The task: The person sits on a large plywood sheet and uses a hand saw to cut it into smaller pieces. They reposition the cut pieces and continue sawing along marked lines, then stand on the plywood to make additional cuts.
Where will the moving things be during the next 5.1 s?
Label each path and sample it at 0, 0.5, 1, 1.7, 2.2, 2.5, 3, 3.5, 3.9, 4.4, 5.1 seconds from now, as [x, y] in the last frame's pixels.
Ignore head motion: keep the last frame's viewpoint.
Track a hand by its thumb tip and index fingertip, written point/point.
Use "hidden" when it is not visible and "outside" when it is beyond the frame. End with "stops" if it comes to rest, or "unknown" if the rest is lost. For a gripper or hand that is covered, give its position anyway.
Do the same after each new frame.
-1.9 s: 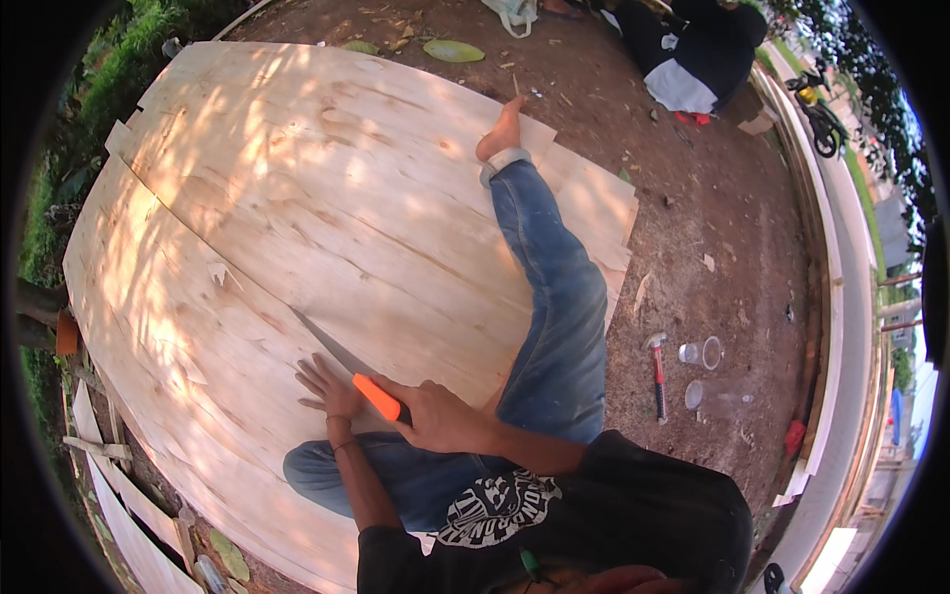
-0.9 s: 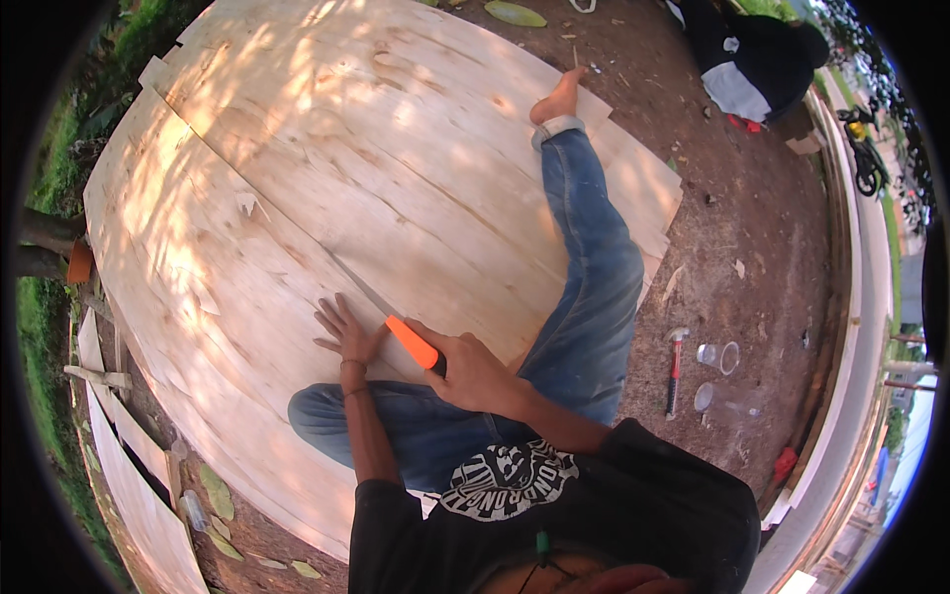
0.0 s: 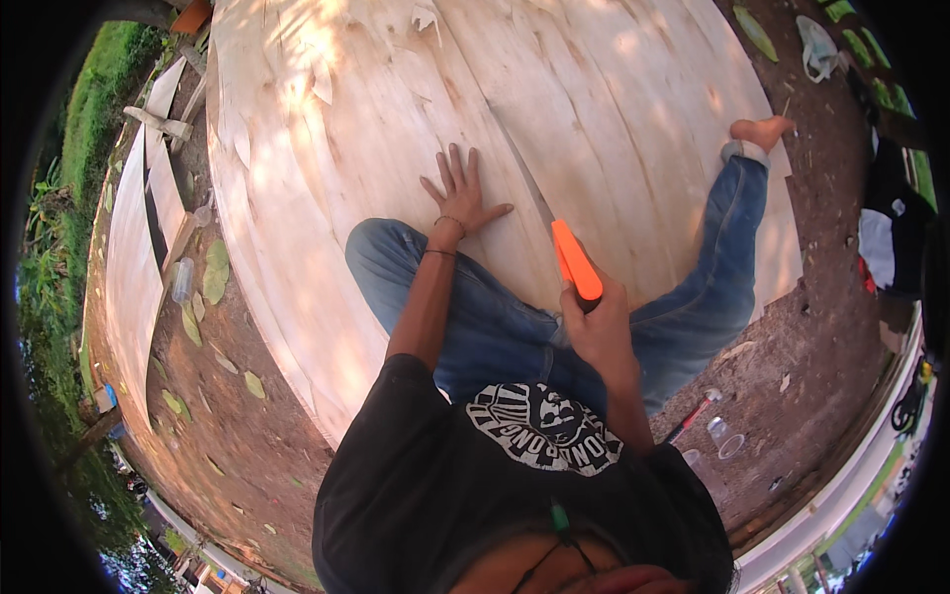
hand saw with orange handle: [551, 217] [552, 220] [552, 224] [541, 215] [548, 230] [535, 236] [556, 236] [546, 226] [553, 244] [536, 223] [554, 248]
right hand: [570, 291]/[572, 235] [568, 284]/[572, 229] [564, 291]/[570, 234] [555, 292]/[563, 231] [555, 303]/[566, 241] [549, 314]/[560, 251] [566, 303]/[571, 244] [560, 299]/[562, 240] [561, 308]/[567, 249] [546, 297]/[554, 241] [559, 308]/[567, 254]

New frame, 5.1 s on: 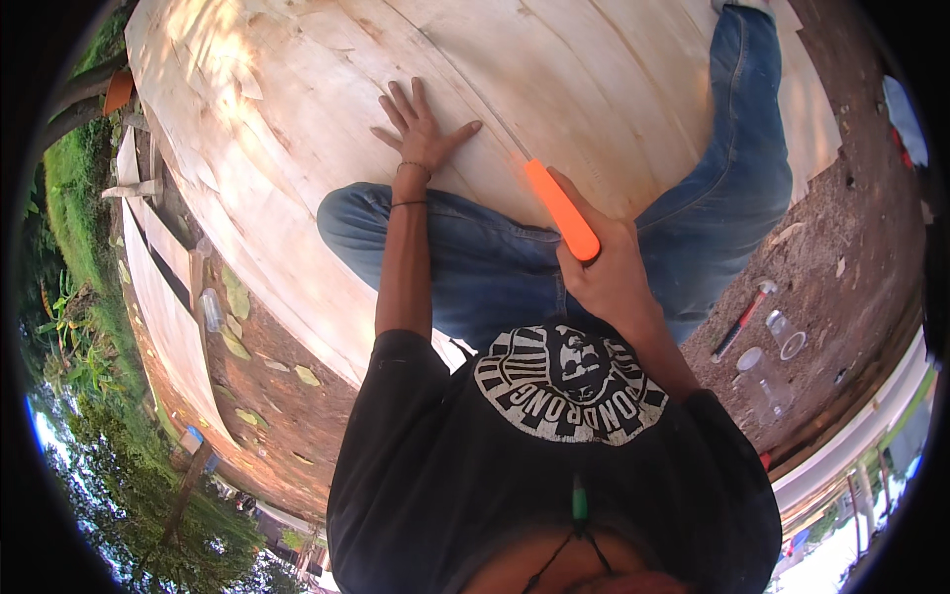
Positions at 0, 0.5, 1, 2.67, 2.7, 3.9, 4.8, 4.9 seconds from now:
hand saw with orange handle: [528, 160] [510, 130] [550, 177] [554, 165] [547, 155] [538, 134] [530, 137] [547, 161]
left hand: [480, 127]/[410, 81] [482, 123]/[415, 76] [487, 123]/[420, 78] [500, 123]/[430, 79] unknown
right hand: [556, 229]/[546, 163] [551, 211]/[535, 147] [579, 241]/[566, 175] [590, 227]/[596, 238] [584, 217]/[590, 229] [583, 210]/[591, 227] [575, 214]/[567, 195] [581, 229]/[572, 208]

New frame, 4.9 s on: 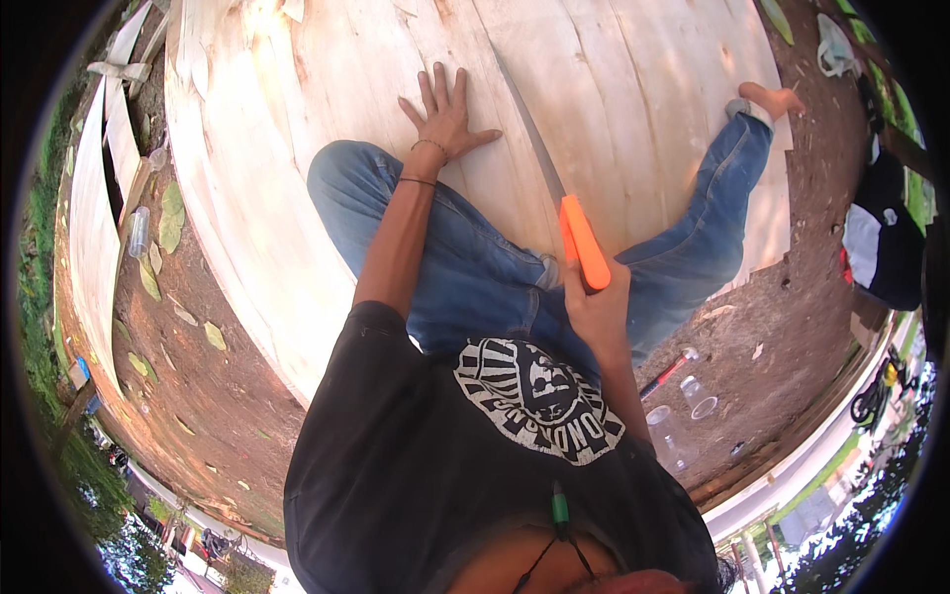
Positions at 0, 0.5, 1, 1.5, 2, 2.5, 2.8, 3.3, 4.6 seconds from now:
hand saw with orange handle: [560, 190] [549, 180] [557, 191] [552, 190] [564, 239] [554, 183] [567, 220] [561, 207] [555, 201]
right hand: [570, 258]/[566, 238] [569, 271]/[568, 211] [568, 266]/[574, 208] [562, 274]/[567, 223] [570, 286]/[568, 284] [563, 260]/[559, 249] [577, 285]/[582, 244] [575, 285]/[576, 246] [569, 283]/[567, 251]

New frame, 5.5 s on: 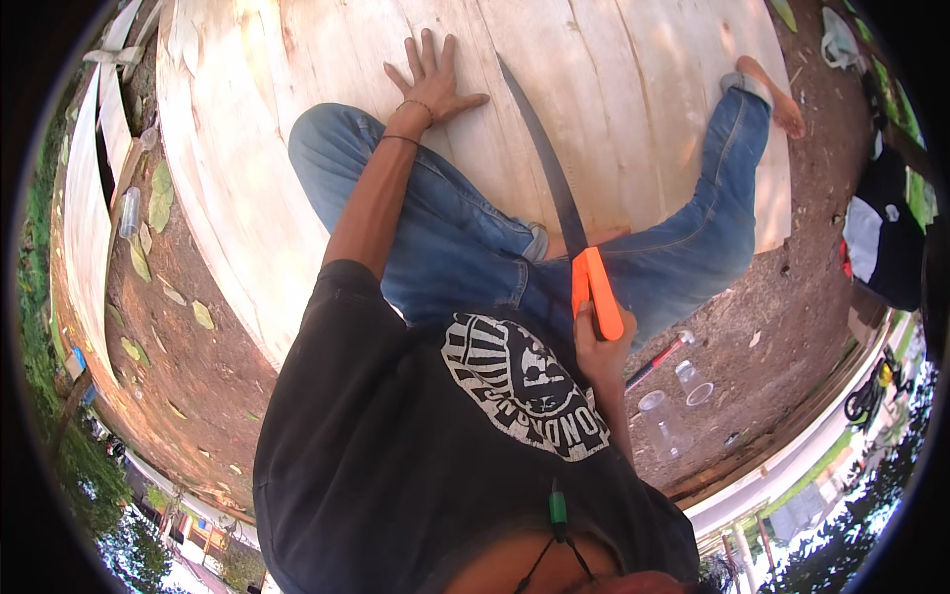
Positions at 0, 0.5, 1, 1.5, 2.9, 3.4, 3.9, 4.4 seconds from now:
hand saw with orange handle: [574, 235] [553, 180] [570, 258] [568, 197] [586, 195] [570, 179] [569, 180] [587, 221]
right hand: [580, 292]/[579, 269] [568, 263]/[569, 224] [577, 313]/[582, 273] [583, 278]/[580, 270] [613, 249]/[616, 253] [588, 242]/[613, 240] [584, 255]/[589, 240] [609, 302]/[610, 310]

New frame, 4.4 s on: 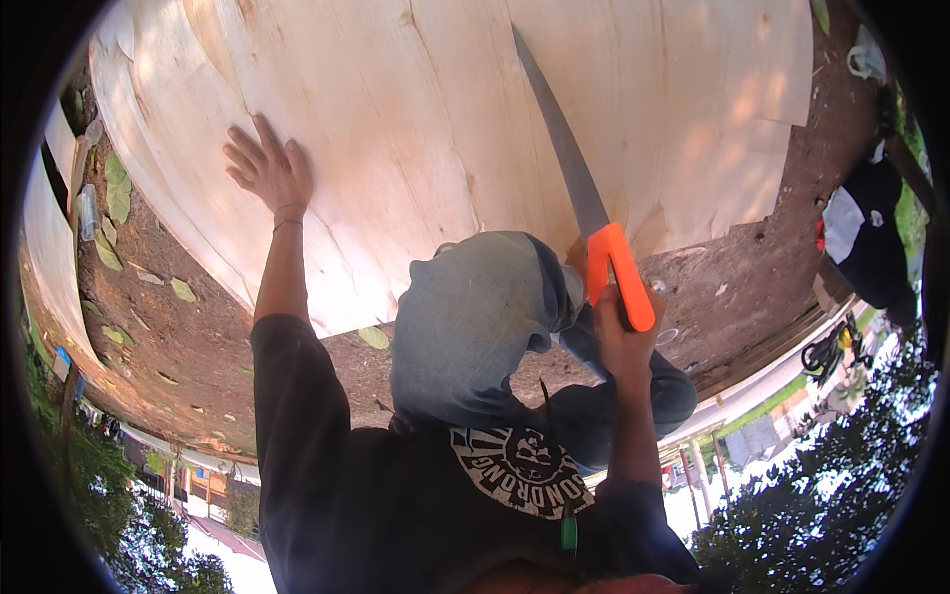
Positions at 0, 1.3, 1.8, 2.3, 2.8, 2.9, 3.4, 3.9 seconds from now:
hand saw with orange handle: [589, 208] [564, 171] [564, 225] [556, 158] [547, 121] [557, 179] [557, 219] [557, 189]
left hand: [292, 139]/[256, 116] [471, 38]/[462, 3] [497, 46]/[499, 11] unknown
right hand: [603, 291]/[603, 298] [567, 231]/[566, 229] [568, 279]/[570, 268] [561, 234]/[564, 217] [553, 197]/[554, 201] [561, 239]/[561, 241] [561, 260]/[561, 238] [558, 230]/[558, 235]

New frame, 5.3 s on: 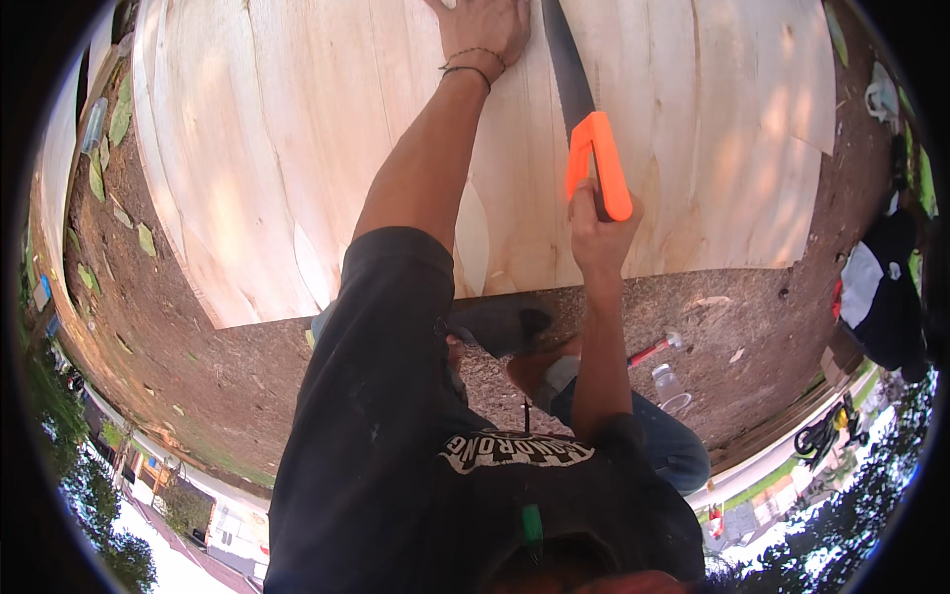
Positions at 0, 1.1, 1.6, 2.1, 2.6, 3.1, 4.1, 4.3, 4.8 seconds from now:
hand saw with orange handle: [579, 110] [570, 116] [573, 84] [574, 233] [575, 253] [575, 215] [578, 152] [574, 151] [578, 130]
left hand: outside outside outside outside [514, 37]/outside unknown
right hand: [573, 199]/[571, 213] [573, 207]/[570, 205] [566, 182]/[565, 192] [570, 275]/[564, 286] [572, 292]/[566, 308] [567, 261]/[566, 276] [570, 259]/[568, 273] [566, 229]/[569, 242] [565, 228]/[562, 242]

